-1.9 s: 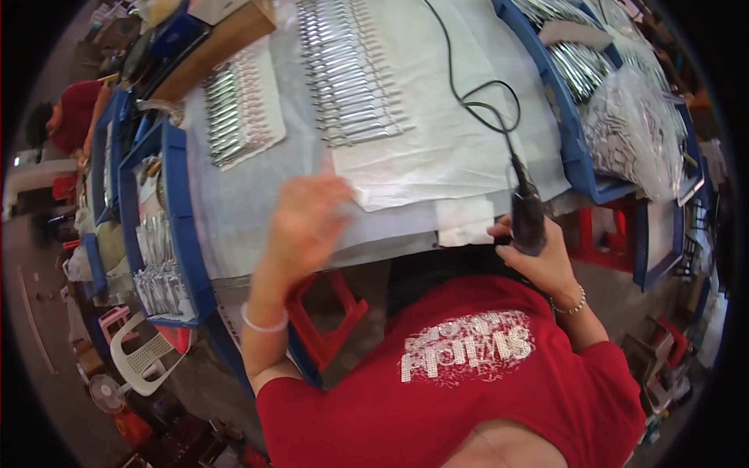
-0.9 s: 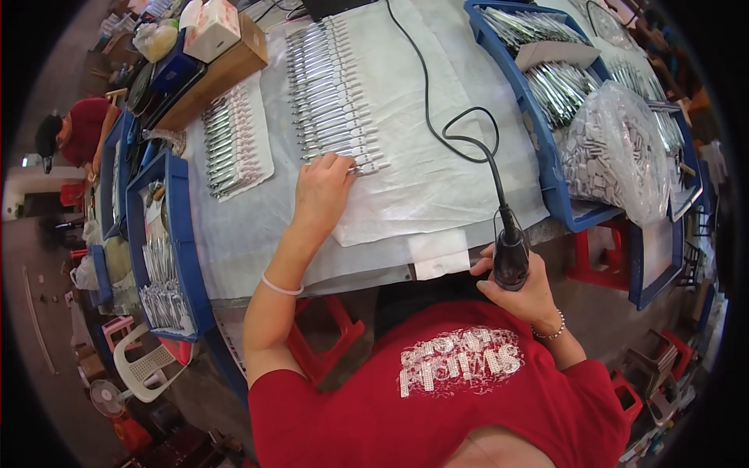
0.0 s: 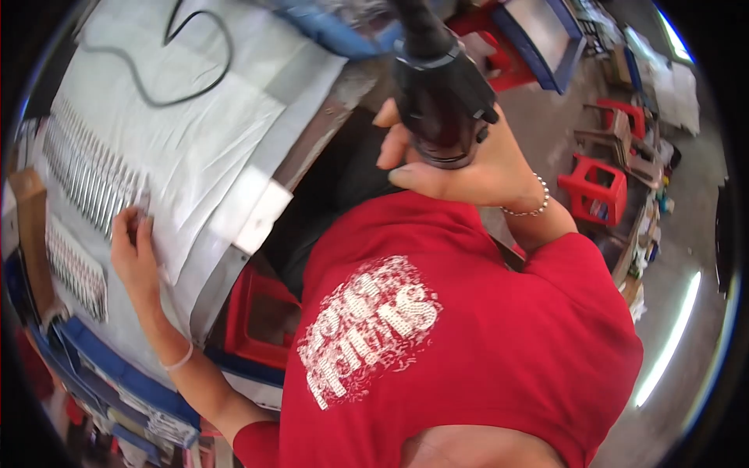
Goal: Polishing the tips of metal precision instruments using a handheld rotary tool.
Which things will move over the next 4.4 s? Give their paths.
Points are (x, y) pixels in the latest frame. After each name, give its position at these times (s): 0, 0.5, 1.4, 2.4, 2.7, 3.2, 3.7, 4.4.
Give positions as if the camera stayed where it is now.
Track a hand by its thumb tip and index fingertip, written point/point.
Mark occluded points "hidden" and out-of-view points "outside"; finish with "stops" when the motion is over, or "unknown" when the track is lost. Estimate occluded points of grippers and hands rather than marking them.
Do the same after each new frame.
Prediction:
black and blue corded rotary tool: (442, 103) (356, 35) (568, 65) (308, 141) (304, 157) (302, 162) (271, 176) (251, 313)
silver drafting compass with white head: (140, 211) (146, 219) (146, 219) (140, 233) (259, 259) (274, 246) (272, 238) (279, 223)
left hand: (144, 221)/(135, 210) (426, 274)/(432, 248) (387, 243)/(391, 236) (159, 238)/(150, 227) (284, 262)/(284, 231) (273, 230)/(306, 227) (274, 228)/(310, 223) (298, 218)/(320, 212)
right hand: (396, 182)/(379, 112) (382, 133)/(359, 66) (458, 148)/(433, 71) (296, 216)/(265, 164) (305, 209)/(279, 177) (301, 215)/(279, 180) (278, 228)/(255, 193) (296, 362)/(217, 308)

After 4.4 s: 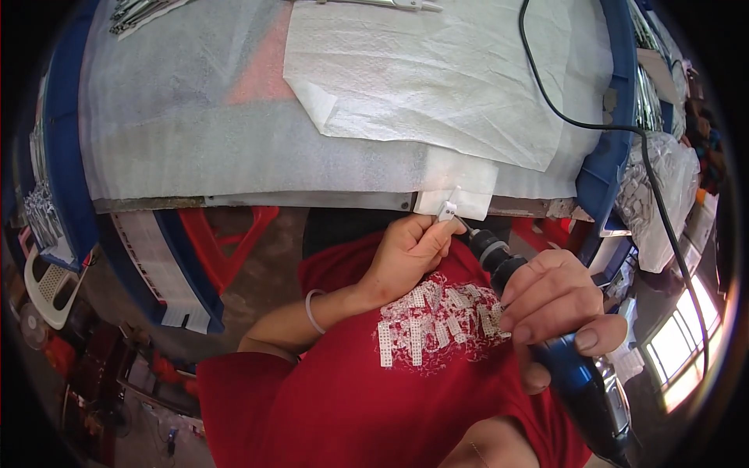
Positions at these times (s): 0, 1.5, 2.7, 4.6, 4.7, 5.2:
black and blue corded rotary tool: (552, 345) (527, 341) (536, 337) (538, 334) (538, 336) (596, 338)
left hand: (452, 222)/(463, 235) (451, 226)/(447, 252) (452, 226)/(460, 240) (452, 224)/(461, 238) (451, 224)/(460, 239) (446, 219)/(460, 232)
right hand: (514, 387)/(582, 342) (471, 374)/(525, 336) (484, 369)/(528, 329) (488, 376)/(545, 331) (486, 374)/(542, 326) (543, 357)/(611, 287)

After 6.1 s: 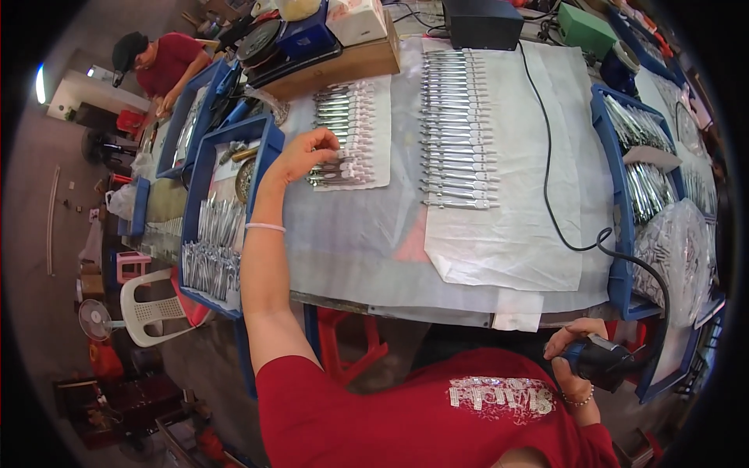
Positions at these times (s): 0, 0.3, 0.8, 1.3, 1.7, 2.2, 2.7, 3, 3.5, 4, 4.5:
black and blue corded rotary tool: (597, 357) (588, 359) (601, 371) (614, 383) (602, 386) (604, 393) (585, 369) (563, 326) (542, 316) (565, 375) (547, 369)
silver drafting compass with white head: (460, 204) (460, 204) (460, 204) (460, 204) (465, 202) (476, 243) (504, 343) (507, 336) (509, 329) stops
left hand: (334, 155)/(336, 149) (337, 158)/(342, 154) (545, 423)/(578, 406) (535, 326)/(553, 318) (460, 209)/(461, 198) (469, 259)/(470, 249) (503, 329)/(516, 350) (501, 323)/(516, 344) (509, 331)/(508, 351) (513, 337)/(523, 344) (513, 337)/(521, 348)
right hand: (550, 360)/(574, 326) (542, 359)/(564, 325) (558, 375)/(582, 334) (573, 386)/(599, 348) (557, 385)/(587, 347) (551, 390)/(587, 352) (533, 366)/(553, 333) (525, 337)/(537, 317) (518, 332)/(528, 308) (541, 406)/(574, 360) (518, 399)/(545, 366)

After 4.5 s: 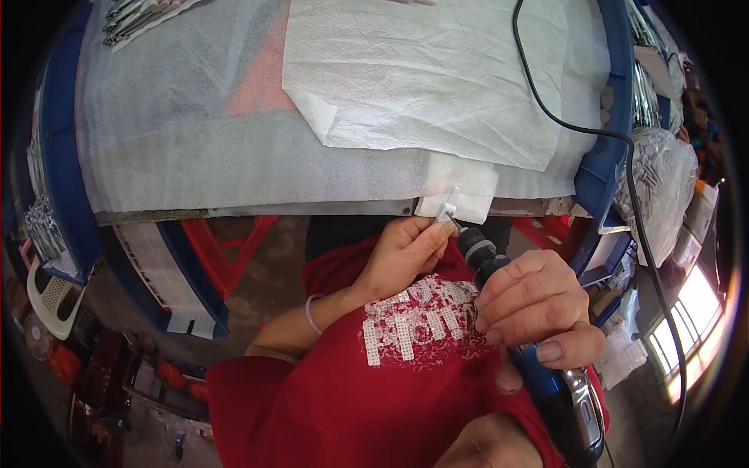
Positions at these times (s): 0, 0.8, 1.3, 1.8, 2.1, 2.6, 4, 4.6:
left hand: (447, 223)/(458, 238) (449, 226)/(449, 252) (449, 224)/(459, 238) stops
right hand: (486, 384)/(539, 351) (476, 368)/(520, 335) (487, 382)/(542, 351) (483, 380)/(535, 346) (486, 373)/(525, 339) (485, 371)/(529, 337) (488, 380)/(539, 343) (484, 375)/(535, 332)

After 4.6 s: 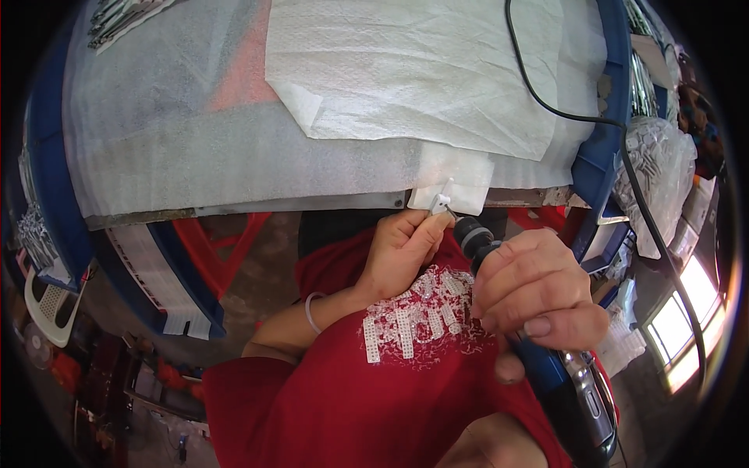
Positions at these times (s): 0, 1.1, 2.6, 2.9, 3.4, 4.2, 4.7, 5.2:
black and blue corded rotary tool: (541, 342) (569, 230) (551, 269) (541, 283) (554, 275) (503, 229) (579, 332) (538, 350)
silver drafting compass with white head: (439, 206) hidden (133, 19) (133, 19) (133, 19) (133, 19) hidden hidden
silver drafting compass with white head: hidden outside outside outside (403, 216) (434, 220) (437, 206) (438, 205)
left hand: (443, 216)/(454, 228) (116, 21)/outside outside (331, 5)/outside (366, 203)/(383, 175) (420, 195)/(447, 224) (439, 213)/(454, 222) (439, 215)/(455, 225)
right hand: (483, 375)/(536, 330) (508, 240)/(532, 198) (494, 285)/(521, 242) (489, 299)/(516, 259) (491, 285)/(522, 241) (456, 251)/(468, 211) (533, 357)/(595, 297) (491, 389)/(551, 355)

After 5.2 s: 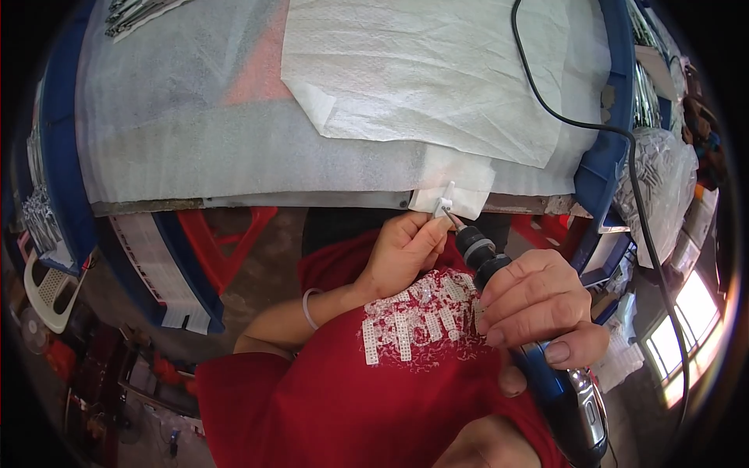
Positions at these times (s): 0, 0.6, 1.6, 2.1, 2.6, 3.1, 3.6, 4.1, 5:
black and blue corded rotary tool: (536, 349) (517, 344) (537, 345) (532, 341) (534, 336) (535, 344) (525, 336) (535, 346) (541, 345)
left hand: (443, 218)/(458, 229) (444, 221)/(456, 235) (447, 220)/(459, 232) (446, 220)/(459, 233) (446, 221)/(459, 233) (447, 219)/(456, 237) (448, 221)/(444, 247) (446, 220)/(459, 232) (446, 219)/(456, 231)
right hand: (489, 388)/(549, 354) (473, 376)/(512, 343) (489, 382)/(543, 343) (479, 375)/(532, 338) (479, 366)/(527, 328) (487, 383)/(541, 344) (472, 369)/(521, 331) (490, 381)/(545, 342) (486, 373)/(535, 327)

